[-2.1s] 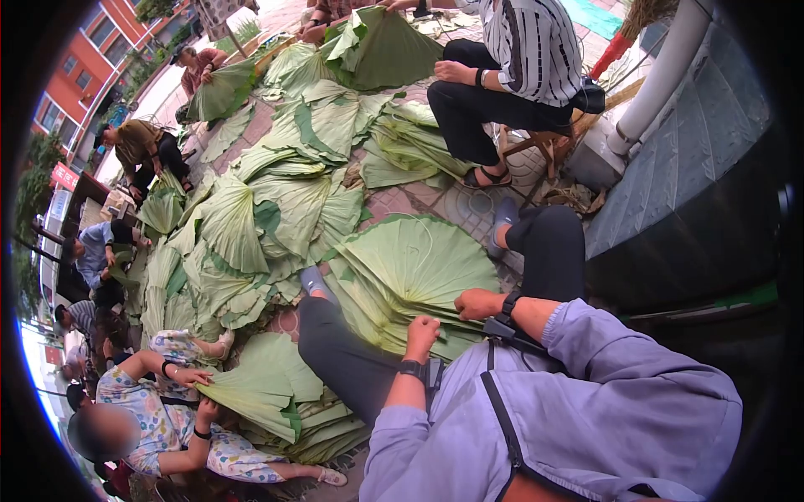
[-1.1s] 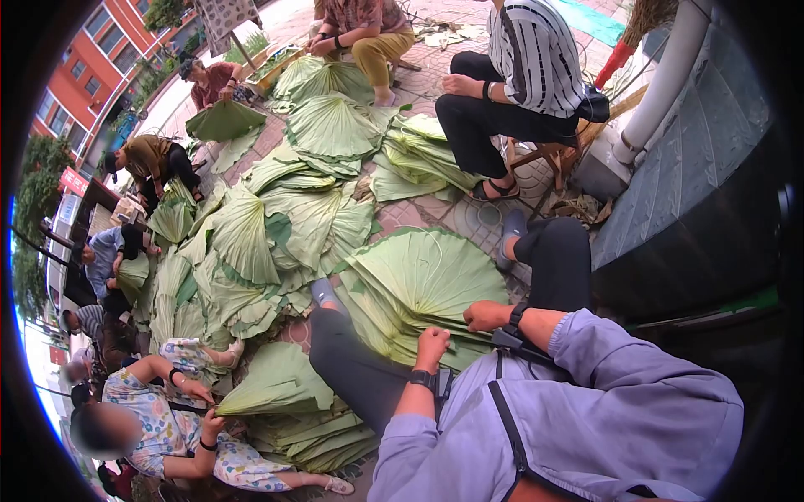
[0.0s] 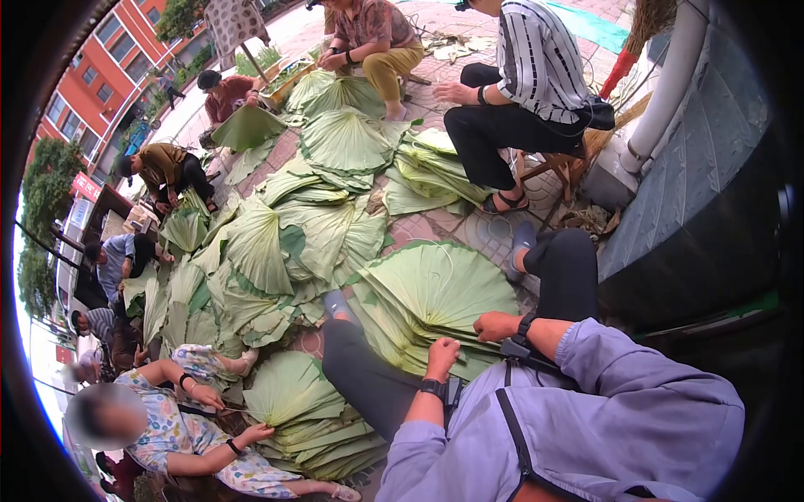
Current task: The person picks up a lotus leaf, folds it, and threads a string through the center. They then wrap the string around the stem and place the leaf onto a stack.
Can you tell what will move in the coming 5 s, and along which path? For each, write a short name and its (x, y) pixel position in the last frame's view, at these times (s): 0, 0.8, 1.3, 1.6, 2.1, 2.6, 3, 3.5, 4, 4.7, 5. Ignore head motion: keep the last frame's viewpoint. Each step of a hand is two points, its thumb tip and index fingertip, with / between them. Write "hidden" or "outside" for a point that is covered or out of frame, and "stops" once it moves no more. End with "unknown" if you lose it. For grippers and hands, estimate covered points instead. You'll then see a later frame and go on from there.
large green lotus leaf: (438, 285) (438, 285) (438, 285) (438, 285) (438, 285) (438, 285) (438, 285) (438, 285) (438, 284) (429, 255) (414, 212)
left hand: (459, 341)/(457, 342) (459, 340)/(457, 345) (458, 340)/(456, 345) (459, 340)/(456, 344) (458, 340)/(457, 344) (463, 341)/(462, 342) (471, 343)/(467, 342) (475, 340)/(470, 339) (476, 341)/(471, 339) (454, 327)/(449, 323) (430, 311)/(425, 307)

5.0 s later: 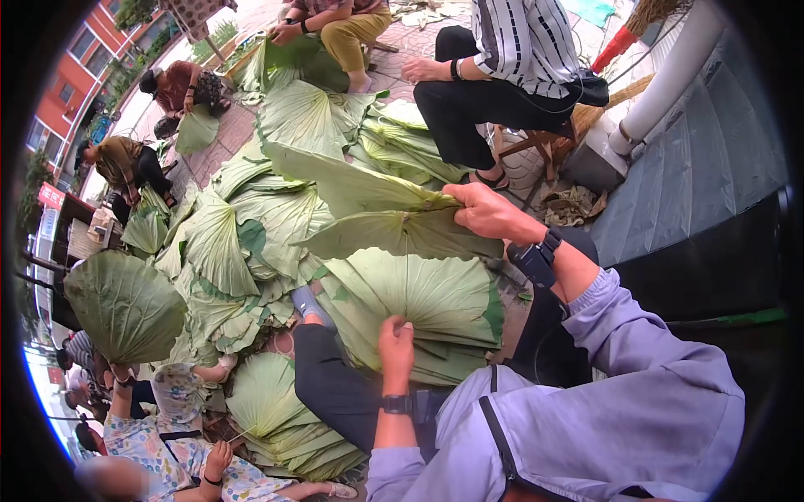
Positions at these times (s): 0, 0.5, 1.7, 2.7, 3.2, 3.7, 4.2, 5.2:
large green lotus leaf: (383, 207) (350, 179) (453, 248) (413, 264) (421, 279) (408, 278) (409, 269) (439, 248)
left hand: (409, 324)/(402, 318) (396, 307)/(376, 291) (443, 291)/(430, 278) (419, 259)/(409, 254) (413, 263)/(408, 258) (408, 270)/(404, 267) (430, 271)/(412, 260) (428, 295)/(421, 276)
right hand: (460, 217)/(443, 204) (480, 198)/(470, 186) (469, 242)/(459, 238) (436, 277)/(427, 243) (431, 271)/(421, 251) (428, 260)/(415, 242) (423, 256)/(413, 258) (459, 255)/(440, 238)

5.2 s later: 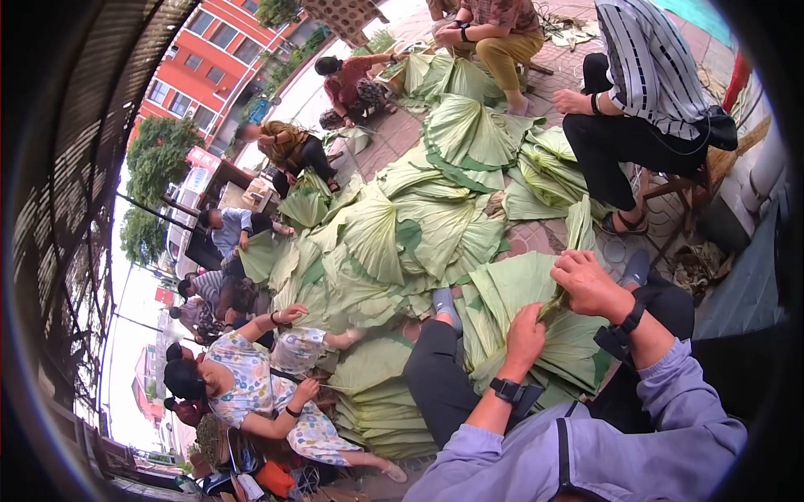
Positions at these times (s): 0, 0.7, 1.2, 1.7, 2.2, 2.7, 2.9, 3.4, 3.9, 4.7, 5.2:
large green lotus leaf: (565, 282) (580, 299) (580, 295) (581, 296) (582, 295) (581, 311) (578, 313) (546, 331) stops
left hand: (539, 322)/(539, 304) (548, 329)/(546, 317) (539, 335)/(545, 328) (545, 347)/(548, 339) (550, 344)/(545, 328) (557, 349)/(557, 341) (556, 347)/(557, 340) (524, 360)/(523, 360) (522, 364)/(521, 367) stops
right hand: (572, 293)/(559, 274) (579, 307)/(571, 302) (580, 306)/(574, 303) (580, 306)/(574, 302) (577, 304)/(571, 298) (576, 314)/(571, 310) (573, 314)/(568, 308) (566, 303)/(559, 293) (560, 306)/(556, 292) stops

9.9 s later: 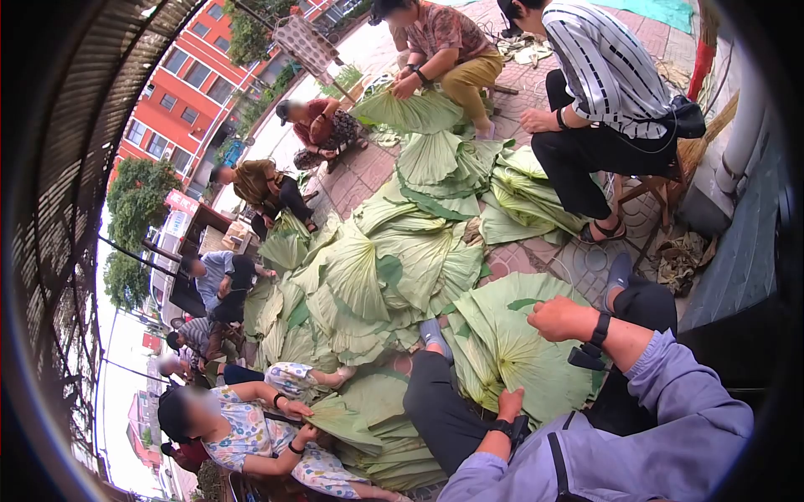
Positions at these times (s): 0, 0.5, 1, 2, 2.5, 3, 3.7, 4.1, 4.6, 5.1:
large green lotus leaf: (535, 349) (538, 348) (533, 296) (537, 353) (552, 331) (504, 296) (320, 303) stops
left hand: (522, 386)/(519, 387) (525, 378)/(523, 375) (513, 340)/(507, 335) (509, 343)/(513, 338) (531, 362)/(537, 355) (443, 316)/(445, 310) (471, 344)/(475, 342) (536, 390)/(532, 395) (540, 392)/(537, 397) (541, 392)/(538, 396)
right hand: (545, 329)/(543, 324) (547, 327)/(544, 323) (554, 323)/(550, 317) (585, 330)/(565, 332) (582, 313)/(564, 309) (569, 293)/(556, 290) (537, 308)/(527, 306) (536, 315)/(527, 313) (541, 317)/(535, 315) (541, 316)/(535, 315)

